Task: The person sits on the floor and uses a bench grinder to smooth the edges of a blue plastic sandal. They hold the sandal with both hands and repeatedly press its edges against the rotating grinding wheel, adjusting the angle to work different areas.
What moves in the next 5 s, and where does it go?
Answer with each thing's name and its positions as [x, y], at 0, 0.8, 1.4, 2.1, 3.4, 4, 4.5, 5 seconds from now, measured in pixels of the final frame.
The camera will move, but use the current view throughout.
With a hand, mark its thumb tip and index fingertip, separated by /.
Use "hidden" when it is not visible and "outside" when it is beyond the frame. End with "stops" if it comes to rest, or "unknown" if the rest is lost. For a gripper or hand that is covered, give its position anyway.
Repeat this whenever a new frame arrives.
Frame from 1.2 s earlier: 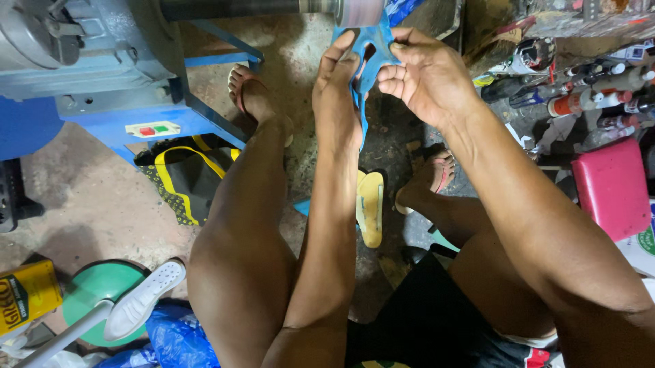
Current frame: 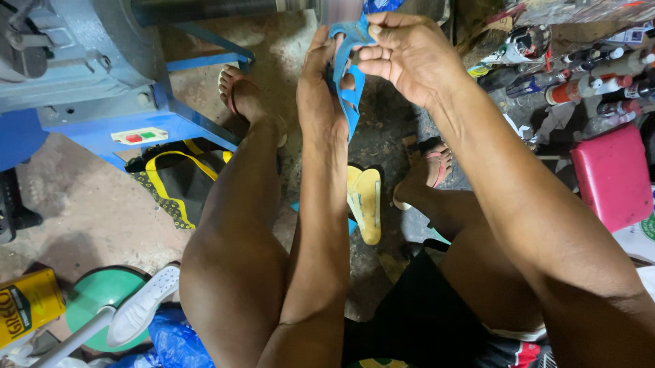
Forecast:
blue sandal upper with cutouts: [346, 67] [349, 72] [351, 70] [354, 68] [354, 71] [369, 100] [380, 129] [365, 104]
left hand: [327, 46]/[329, 24] [325, 59]/[331, 41] [333, 61]/[332, 39] [337, 58]/[335, 39] [344, 72]/[336, 45] [337, 74]/[314, 60] [349, 62]/[354, 60] [340, 64]/[337, 62]
right hand: [374, 27]/[364, 20] [373, 56]/[364, 33] [377, 53]/[358, 29] [374, 35]/[359, 21] [370, 42]/[353, 10] [391, 71]/[373, 59] [394, 88]/[374, 82] [390, 71]/[388, 71]

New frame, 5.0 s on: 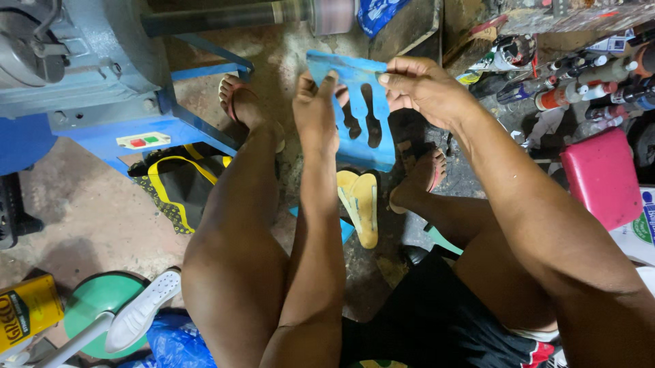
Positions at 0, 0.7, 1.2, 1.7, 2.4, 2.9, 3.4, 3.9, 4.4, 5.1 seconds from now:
blue sandal upper with cutouts: [359, 110] [354, 91] [359, 78] [359, 90] [335, 80] [370, 92] [368, 92] [344, 76] [332, 68] [338, 70]
left hand: [335, 73]/[332, 72] [318, 58]/[318, 56] [322, 46]/[326, 42] [331, 54]/[336, 52] [298, 61]/[306, 59] [326, 72]/[325, 67] [341, 76]/[340, 74] [322, 59]/[336, 68] [297, 32]/[314, 45] [301, 32]/[318, 37]
right hand: [382, 79]/[380, 80] [360, 55]/[354, 43] [372, 38]/[362, 28] [373, 45]/[366, 53] [350, 58]/[353, 45] [365, 80]/[359, 70] [374, 72]/[366, 47] [345, 81]/[349, 59] [340, 70]/[333, 46] [343, 67]/[330, 49]

